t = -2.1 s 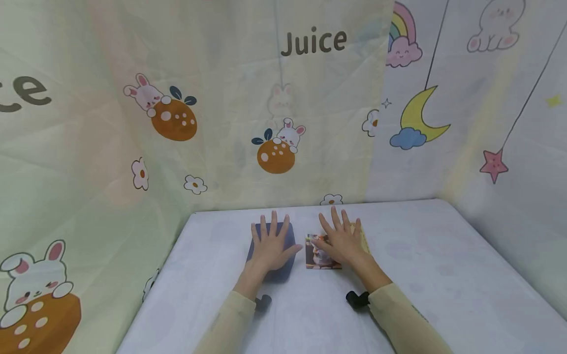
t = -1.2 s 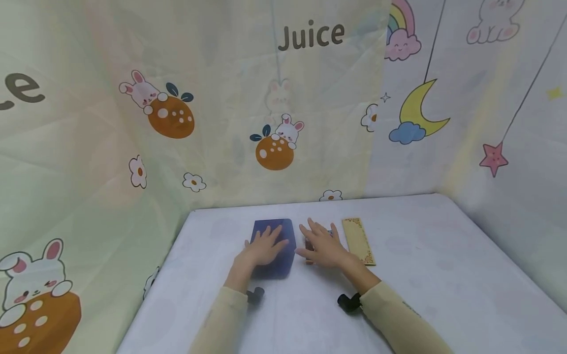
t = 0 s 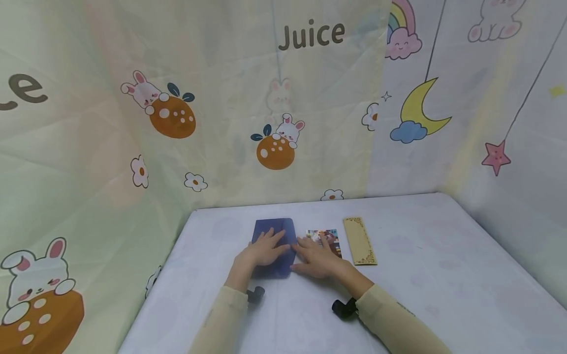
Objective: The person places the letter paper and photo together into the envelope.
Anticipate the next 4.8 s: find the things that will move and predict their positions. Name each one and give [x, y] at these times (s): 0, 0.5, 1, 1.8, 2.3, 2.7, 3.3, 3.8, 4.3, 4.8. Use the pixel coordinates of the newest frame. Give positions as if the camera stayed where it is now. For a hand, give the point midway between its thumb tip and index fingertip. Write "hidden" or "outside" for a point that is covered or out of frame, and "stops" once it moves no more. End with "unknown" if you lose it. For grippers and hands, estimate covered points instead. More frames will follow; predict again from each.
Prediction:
left hand: [288, 240] [287, 241] [285, 241] [283, 245] [279, 250] [275, 252] stops

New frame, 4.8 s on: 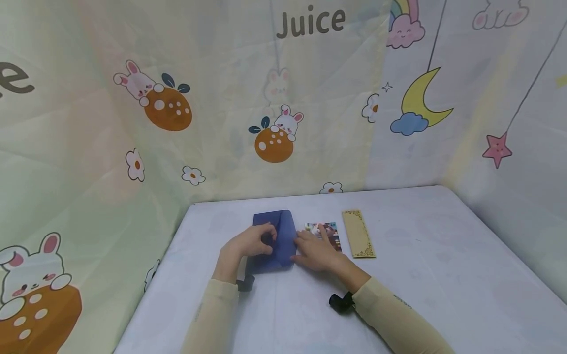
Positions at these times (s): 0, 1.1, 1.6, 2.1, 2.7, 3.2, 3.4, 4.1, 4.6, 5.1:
right hand: [294, 249] [296, 245] [301, 239] [309, 238] [314, 236] [322, 233] stops

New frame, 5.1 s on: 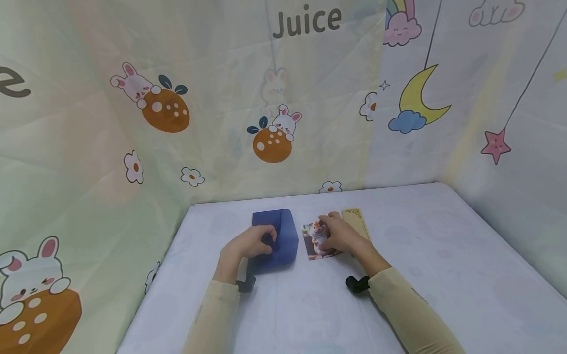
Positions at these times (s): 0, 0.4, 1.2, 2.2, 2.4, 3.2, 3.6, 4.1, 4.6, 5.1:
colorful animal photo: [320, 239] [319, 238] [316, 237] [316, 231] [317, 230] [310, 220] [310, 219] [308, 217] [303, 220] [301, 225]
right hand: [322, 233] [323, 236] [322, 233] [321, 227] [322, 224] [319, 218] [320, 217] [319, 216] [313, 218] [310, 221]

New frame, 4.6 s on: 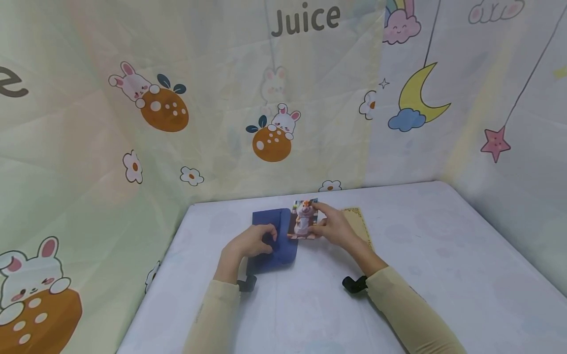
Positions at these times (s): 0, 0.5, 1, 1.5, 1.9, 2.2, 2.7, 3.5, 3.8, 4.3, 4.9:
colorful animal photo: [303, 219] [300, 224] [294, 229] [293, 230] [293, 231] [291, 232] [291, 233] [289, 233] [287, 234] [285, 236] [283, 238]
right hand: [313, 217] [309, 220] [304, 224] [303, 224] [303, 226] [301, 226] [300, 226] [298, 227] [296, 229] [293, 230] [289, 235]

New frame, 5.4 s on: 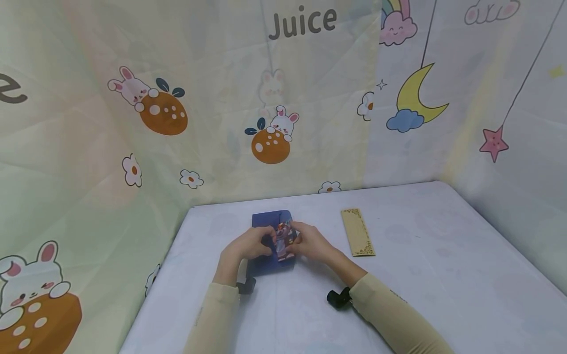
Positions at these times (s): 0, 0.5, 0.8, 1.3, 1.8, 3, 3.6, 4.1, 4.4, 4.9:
right hand: [287, 239] [286, 241] [286, 240] [282, 245] [280, 247] [279, 255] [279, 255] [281, 257] [280, 257] [282, 251]

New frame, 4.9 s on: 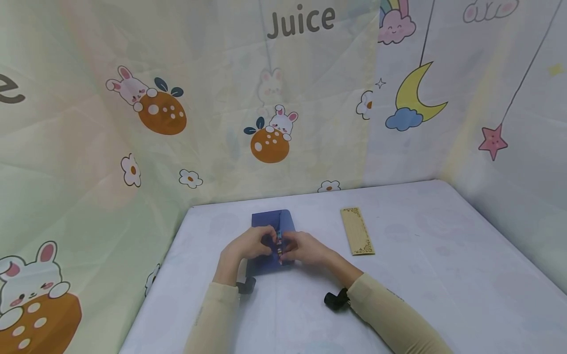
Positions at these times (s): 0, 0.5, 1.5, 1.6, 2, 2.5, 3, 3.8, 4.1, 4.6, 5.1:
right hand: [282, 250] [285, 244] [291, 236] [291, 236] [291, 236] [292, 236] [293, 234] [302, 225] [306, 222] [312, 218] [317, 216]

